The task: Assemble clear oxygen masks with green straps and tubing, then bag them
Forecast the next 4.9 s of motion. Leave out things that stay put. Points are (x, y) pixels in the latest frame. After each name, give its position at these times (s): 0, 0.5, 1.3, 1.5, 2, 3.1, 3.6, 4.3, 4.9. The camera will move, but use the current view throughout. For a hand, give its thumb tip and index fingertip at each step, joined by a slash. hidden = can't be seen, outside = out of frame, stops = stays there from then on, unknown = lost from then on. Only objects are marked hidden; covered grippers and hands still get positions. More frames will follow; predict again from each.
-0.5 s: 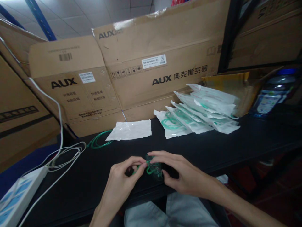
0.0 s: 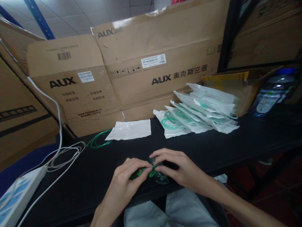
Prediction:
clear oxygen mask with green strap: (158, 171) (153, 173) (149, 166) (148, 165) (149, 165) (172, 138) (164, 144) (166, 140) (165, 143)
left hand: (149, 170)/(152, 170) (159, 175)/(157, 165) (147, 169)/(147, 166) (144, 169)/(144, 165) (144, 167)/(143, 165) (135, 165)/(135, 166) (134, 165)/(137, 157) (162, 142)/(163, 135) (163, 148)/(163, 145)
right hand: (156, 170)/(153, 169) (158, 168)/(153, 171) (162, 156)/(161, 163) (165, 152)/(163, 156) (163, 154)/(161, 156) (175, 135)/(172, 136) (164, 151)/(161, 139) (168, 143)/(162, 135) (166, 145)/(160, 136)

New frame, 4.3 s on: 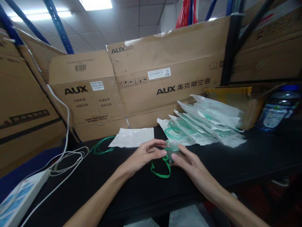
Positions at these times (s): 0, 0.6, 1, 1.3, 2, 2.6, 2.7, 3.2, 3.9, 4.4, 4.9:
clear oxygen mask with green strap: (171, 151) (170, 154) (173, 152) (171, 154) (170, 160) (181, 164) (181, 164) (174, 195) (159, 209) (163, 198) (169, 191)
coiled green tubing: (103, 146) (103, 146) (103, 146) (103, 146) (103, 140) (122, 167) (130, 181) (138, 194) (136, 188) (139, 183) (140, 182)
left hand: (167, 152)/(168, 144) (168, 158)/(168, 155) (170, 160)/(170, 150) (128, 131)/(130, 134) (108, 148)/(106, 149) (136, 173)/(140, 165) (155, 196)/(160, 181) (106, 198)/(117, 198) (135, 202)/(133, 201) (125, 170)/(132, 177) (132, 167)/(137, 157)
right hand: (173, 153)/(167, 145) (172, 155)/(165, 146) (167, 158)/(168, 148) (166, 159)/(166, 153) (163, 168)/(163, 159) (168, 170)/(165, 156) (166, 169)/(165, 163) (167, 211)/(158, 198) (158, 217)/(147, 206) (159, 202)/(149, 197) (164, 199)/(155, 190)

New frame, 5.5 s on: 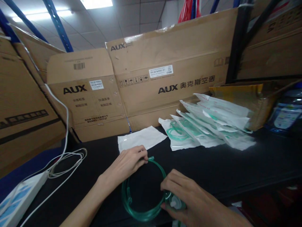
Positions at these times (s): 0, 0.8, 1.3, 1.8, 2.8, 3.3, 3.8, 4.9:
clear oxygen mask with green strap: (175, 200) (167, 195) (160, 152) (161, 153) (160, 155) (162, 154) (164, 158) (163, 160)
left hand: (147, 161)/(147, 162) (154, 159)/(157, 159) (150, 159)/(155, 159) (150, 154)/(151, 154) (150, 155)/(152, 153) (151, 154)/(154, 153) (153, 157)/(155, 154) (152, 158)/(155, 156)
right hand: (167, 206)/(161, 197) (155, 213)/(152, 192) (152, 160)/(158, 156) (153, 161)/(157, 157) (151, 165)/(156, 160) (155, 154)/(159, 157) (157, 154)/(161, 161) (156, 155)/(158, 162)

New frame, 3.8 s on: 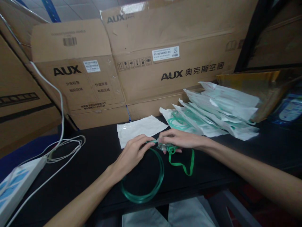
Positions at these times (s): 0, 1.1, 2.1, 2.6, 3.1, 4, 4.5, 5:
left hand: (154, 145)/(157, 142) (153, 146)/(157, 144) (153, 143)/(153, 151) (153, 144)/(156, 146) (153, 144)/(155, 142) (148, 146)/(152, 150) (153, 145)/(153, 153) (153, 147)/(155, 147)
right hand: (159, 142)/(163, 149) (158, 143)/(160, 150) (159, 148)/(159, 146) (157, 146)/(159, 150) (158, 141)/(160, 150) (157, 150)/(155, 149) (158, 149)/(157, 146) (157, 147)/(158, 151)

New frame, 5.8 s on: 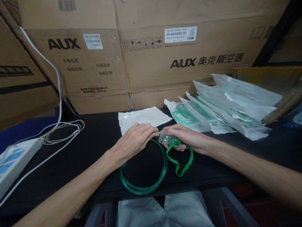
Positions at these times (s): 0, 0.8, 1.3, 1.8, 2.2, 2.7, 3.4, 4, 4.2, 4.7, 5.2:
clear oxygen mask with green strap: (168, 139) (166, 138) (169, 136) (170, 118) (176, 116) (175, 113) (190, 102) (182, 103) (178, 106) (172, 107) (170, 110)
coiled green tubing: (143, 167) (141, 168) (145, 168) (152, 130) (161, 128) (163, 128) (174, 107) (167, 113) (163, 113) (163, 112) (160, 115)
left hand: (157, 135)/(157, 134) (156, 144)/(154, 136) (143, 143)/(144, 141) (144, 108)/(144, 111) (148, 111)/(147, 116) (148, 107)/(149, 116) (148, 119)/(144, 122) (145, 99)/(159, 118) (160, 114)/(157, 116) (157, 113)/(155, 112) (157, 115)/(154, 115)
right hand: (160, 132)/(163, 142) (159, 138)/(160, 141) (159, 131)/(165, 140) (163, 101)/(160, 111) (164, 105)/(165, 116) (163, 110)/(164, 114) (184, 88)/(181, 99) (178, 93)/(177, 102) (172, 99)/(172, 104) (172, 99)/(161, 110) (164, 113)/(164, 111)

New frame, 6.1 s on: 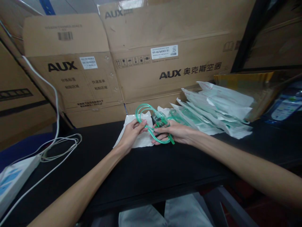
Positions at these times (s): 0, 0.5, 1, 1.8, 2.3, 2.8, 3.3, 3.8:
clear oxygen mask with green strap: (160, 119) (164, 113) (163, 115) (166, 112) (168, 109) (170, 138) (169, 140) (169, 131)
coiled green tubing: (152, 124) (153, 117) (152, 118) (156, 114) (158, 110) (159, 144) (161, 147) (159, 141)
empty white packaging pouch: (137, 131) (137, 131) (137, 131) (139, 130) (138, 131) (142, 127) (142, 122) (137, 123)
left hand: (148, 121)/(148, 120) (145, 124)/(146, 132) (151, 127)/(152, 124) (144, 151)/(147, 136) (139, 142)/(145, 138) (142, 130)/(146, 132) (146, 128)/(149, 123) (151, 134)/(155, 129)
right hand: (153, 131)/(153, 132) (158, 123)/(156, 121) (154, 129)/(155, 128) (155, 129)/(157, 130) (156, 125)/(158, 127) (167, 165)/(171, 170) (164, 162)/(167, 162) (163, 148)/(162, 143)

